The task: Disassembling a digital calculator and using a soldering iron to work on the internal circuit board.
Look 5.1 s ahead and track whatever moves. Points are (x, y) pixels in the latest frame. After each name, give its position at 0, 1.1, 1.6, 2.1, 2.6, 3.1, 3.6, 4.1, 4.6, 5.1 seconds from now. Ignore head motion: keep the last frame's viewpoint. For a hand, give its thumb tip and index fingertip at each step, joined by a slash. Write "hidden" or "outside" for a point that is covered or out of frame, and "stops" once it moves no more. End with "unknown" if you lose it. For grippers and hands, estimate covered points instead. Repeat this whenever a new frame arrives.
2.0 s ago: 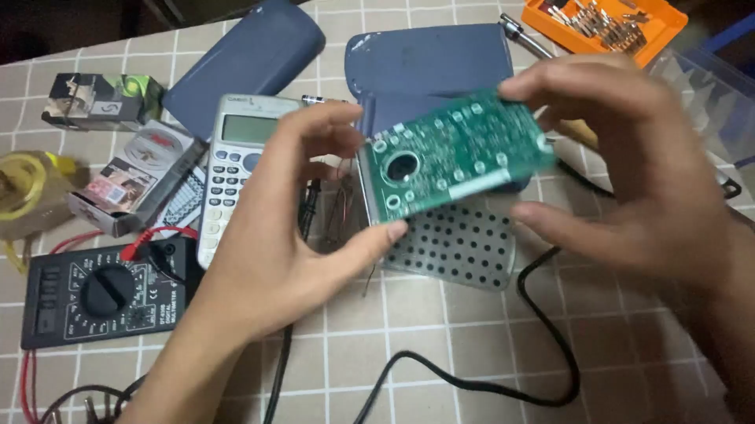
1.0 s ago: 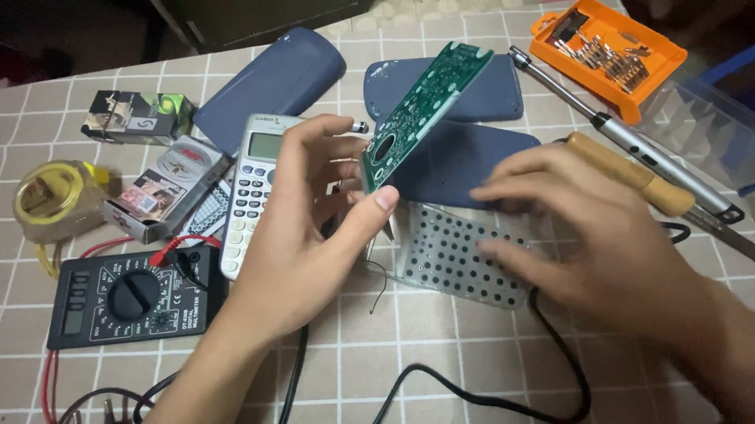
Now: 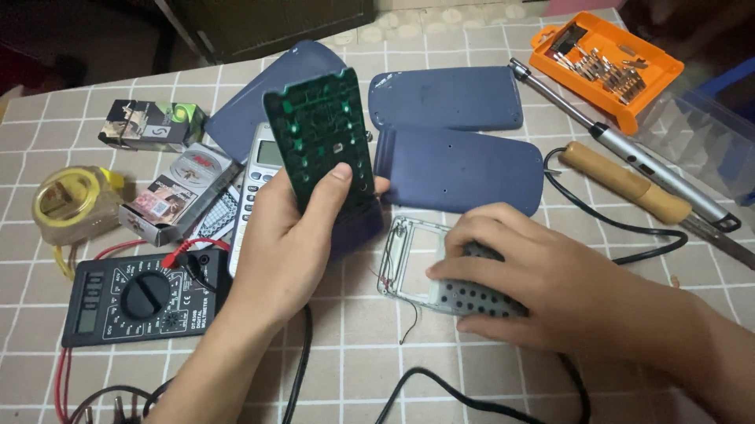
green circuit board with LCD: (323, 147) (322, 165) (325, 174) (297, 168) (293, 172) (309, 187) (306, 188) (287, 183) (296, 196) (296, 196)
gray rubber keypad membrane: (481, 283) (567, 194) (527, 171) stops
calculator front casing with keys: (439, 271) (439, 271) (439, 271) (439, 271) (455, 271) (461, 273) (464, 276) (466, 277) (465, 278) (463, 291)
left hand: (346, 166)/(378, 178) (338, 162)/(350, 159) (348, 167)/(348, 155) (305, 149)/(293, 143) (315, 156)/(277, 120) (303, 166)/(269, 125) (395, 227)/(412, 200) (387, 229)/(393, 221) (399, 245)/(397, 245) (442, 304)/(439, 256)
right hand: (459, 328)/(429, 279) (671, 162)/(686, 172) (565, 126)/(584, 111) (635, 224)/(630, 235) (463, 332)/(434, 230) (469, 327)/(435, 240) (481, 332)/(435, 257) (487, 334)/(438, 259) (486, 334)/(440, 268) (477, 335)/(437, 270)

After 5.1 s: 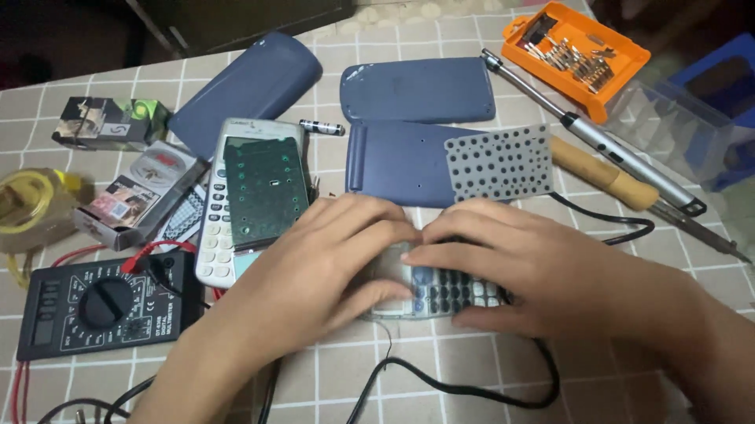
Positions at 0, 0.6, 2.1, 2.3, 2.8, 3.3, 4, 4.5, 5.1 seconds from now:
green circuit board with LCD: (267, 198) (267, 198) (267, 198) (267, 198) (267, 195) (275, 192) (271, 210) (301, 210) (399, 283)
calculator front casing with keys: (436, 283) (431, 255) (419, 226) (418, 226) (406, 225) (403, 251) (402, 248) (401, 213) (401, 213)
left hand: (415, 297)/(411, 249) (400, 307)/(428, 205) (360, 242)/(394, 194) (361, 219)/(371, 174) (267, 169)/(208, 124) (290, 190)/(245, 110) (300, 192)/(248, 122) (329, 190)/(315, 161) (498, 364)/(468, 370)
right hand: (453, 327)/(410, 263) (516, 261)/(511, 246) (466, 236)/(444, 195) (470, 239)/(448, 195) (473, 233)/(446, 190) (461, 283)/(433, 212) (461, 289)/(429, 206) (505, 242)/(510, 244) (447, 264)/(436, 245)

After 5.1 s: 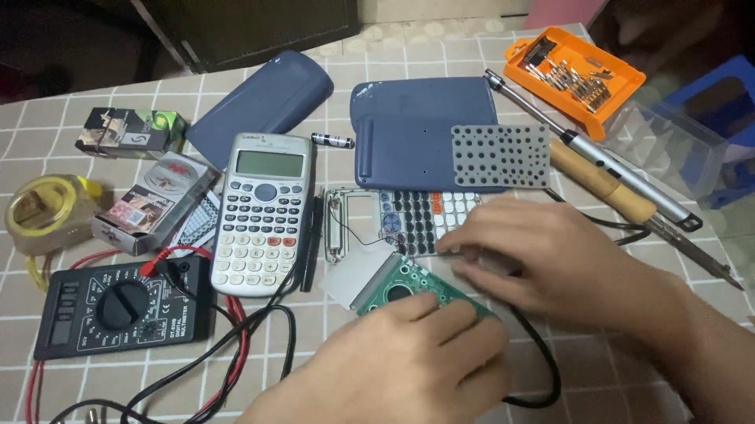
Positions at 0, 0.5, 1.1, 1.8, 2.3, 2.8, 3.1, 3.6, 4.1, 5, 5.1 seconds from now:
green circuit board with LCD: (407, 289) (424, 286) (454, 311) (464, 323) (447, 323) stops
wooden-handled soldering iron: (629, 201) (629, 201) (629, 201) (629, 201) (629, 201) (629, 201) (629, 201) (629, 201) (629, 201) (611, 143) (608, 146)
silver long-neck lighter: (593, 153) (593, 153) (593, 153) (593, 153) (593, 153) (593, 153) (593, 153) (593, 153) (593, 153) (597, 131) (593, 132)
left hand: (502, 366)/(473, 373) (450, 356)/(478, 320) (438, 342)/(461, 303) (461, 343)/(453, 298) (381, 215)/(361, 186) outside outside (158, 292)/(134, 231) (325, 238)/(317, 187) (290, 207)/(291, 187) (290, 207)/(289, 188)
right hand: (453, 271)/(443, 253) (494, 307)/(524, 314) (545, 403)/(542, 403) outside/(471, 402) (485, 306)/(483, 297) (468, 314)/(459, 307) (463, 320)/(446, 310) (468, 280)/(457, 265) (567, 155)/(570, 120) (564, 145)/(586, 125) (556, 143)/(575, 119)

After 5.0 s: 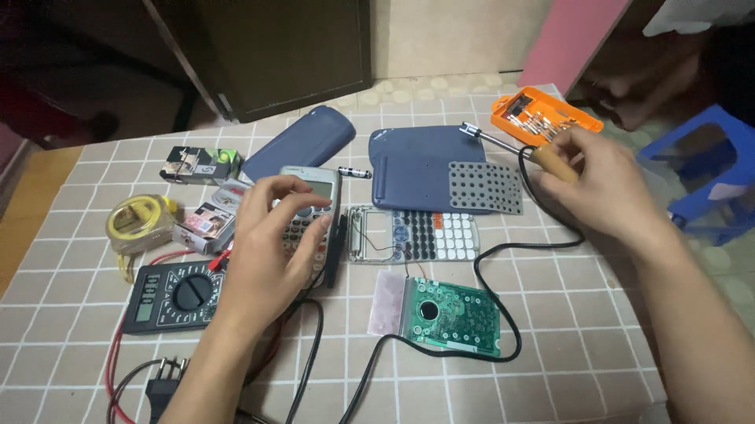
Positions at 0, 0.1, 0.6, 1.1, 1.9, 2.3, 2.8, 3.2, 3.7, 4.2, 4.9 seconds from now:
wooden-handled soldering iron: (569, 175) (565, 177) (550, 196) (527, 225) (323, 296) (427, 218) (495, 233) (478, 254) (438, 281) (312, 321) (224, 284)
silver long-neck lighter: (560, 167) (557, 168) (533, 187) (498, 216) (316, 260) (393, 163) (528, 115) (501, 172) (484, 182) (448, 157) (444, 414)
left hand: (325, 218)/(326, 203) (325, 218)/(324, 205) (342, 236)/(344, 226) (366, 263)/(373, 255) (361, 283)/(385, 266) (413, 345)/(429, 304) (428, 337)/(429, 294) (404, 305)/(438, 288) (425, 327)/(434, 324) (406, 325)/(406, 320) (356, 253)/(349, 248)
right hand: (537, 178)/(553, 163) (530, 176)/(544, 158) (503, 207)/(505, 184) (486, 238)/(475, 214) (309, 271)/(314, 248) (381, 184)/(388, 191) (490, 170)/(468, 179) (469, 206)/(451, 219) (535, 264)/(445, 209) (450, 152)/(423, 156) (455, 381)/(456, 397)

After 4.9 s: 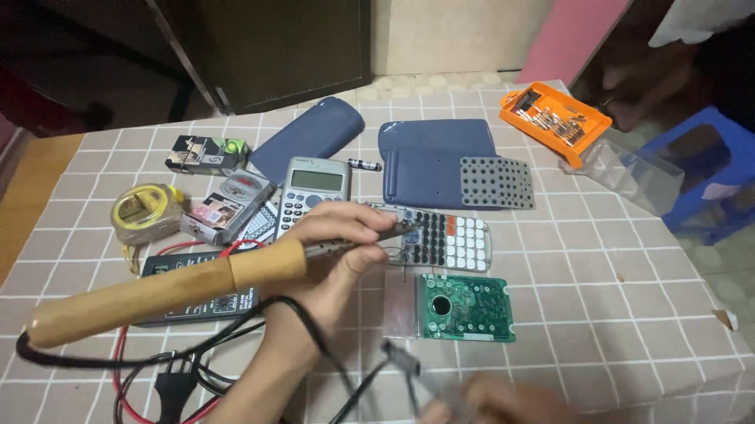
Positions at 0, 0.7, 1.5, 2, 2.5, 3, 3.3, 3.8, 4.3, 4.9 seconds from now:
wooden-handled soldering iron: (254, 270) (340, 267) (175, 230) (365, 325) (504, 360) (620, 243) (602, 270) (641, 260) (566, 144) (548, 166)
silver long-neck lighter: (460, 406) (673, 211) (563, 221) (596, 233) stops
black tweezers: (352, 231) (352, 231) (352, 231) (352, 231) (352, 231) (352, 231) (367, 224) (391, 243) (446, 254) (449, 248)
left hand: (379, 242)/(373, 237) (431, 277)/(428, 282) (292, 193)/(247, 178) (418, 319)/(429, 305) (392, 262)/(398, 252) (333, 258)/(354, 214) (333, 262)/(357, 206) (373, 270)/(403, 260) (427, 284)/(440, 262) (447, 291)/(450, 279)
right hand: (470, 374)/(471, 390) (692, 177)/(676, 218) (564, 239)/(544, 240) (440, 342)/(439, 258) (517, 323)/(496, 292) (530, 299)/(519, 314) (513, 339)/(505, 341) (522, 308)/(516, 292) (503, 240)/(518, 225) (483, 257)/(496, 241)

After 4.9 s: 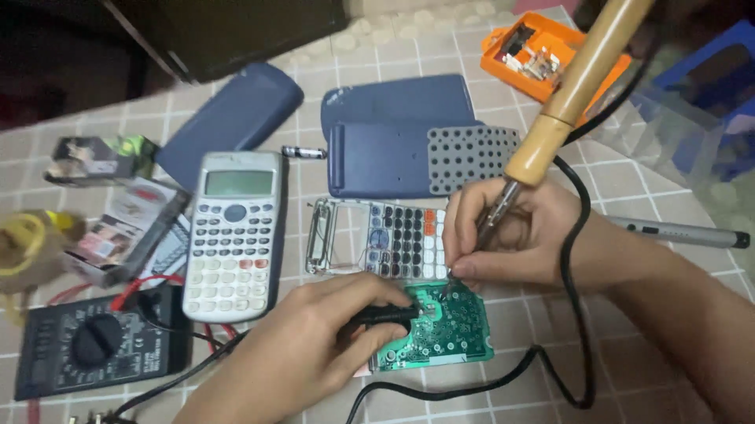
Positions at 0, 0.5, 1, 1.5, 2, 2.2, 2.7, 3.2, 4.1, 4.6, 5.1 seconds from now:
wooden-handled soldering iron: (540, 147) (534, 142) (538, 186) (531, 202) (535, 205) (531, 212) (526, 216) (524, 215) (525, 215) (525, 217) (515, 217)
black tweezers: (380, 316) (359, 297) (366, 308) (374, 305) (367, 311) (366, 311) (372, 312) (374, 312) (375, 314) (374, 314) (375, 323)
left hand: (406, 329)/(412, 306) (391, 322)/(404, 301) (392, 330)/(401, 315) (390, 330)/(403, 317) (386, 340)/(398, 321) (385, 338)/(398, 320) (386, 337)/(398, 320) (384, 337)/(398, 320) (384, 340)/(400, 321) (385, 340)/(400, 322) (384, 347)/(400, 330)
right hand: (455, 277)/(470, 257) (457, 269)/(463, 249) (443, 310)/(459, 286) (439, 318)/(455, 303) (438, 318)/(451, 306) (436, 317)/(451, 307) (432, 320)/(440, 311) (432, 317)/(439, 313) (432, 328)/(430, 311) (429, 328)/(430, 314) (434, 332)/(431, 313)

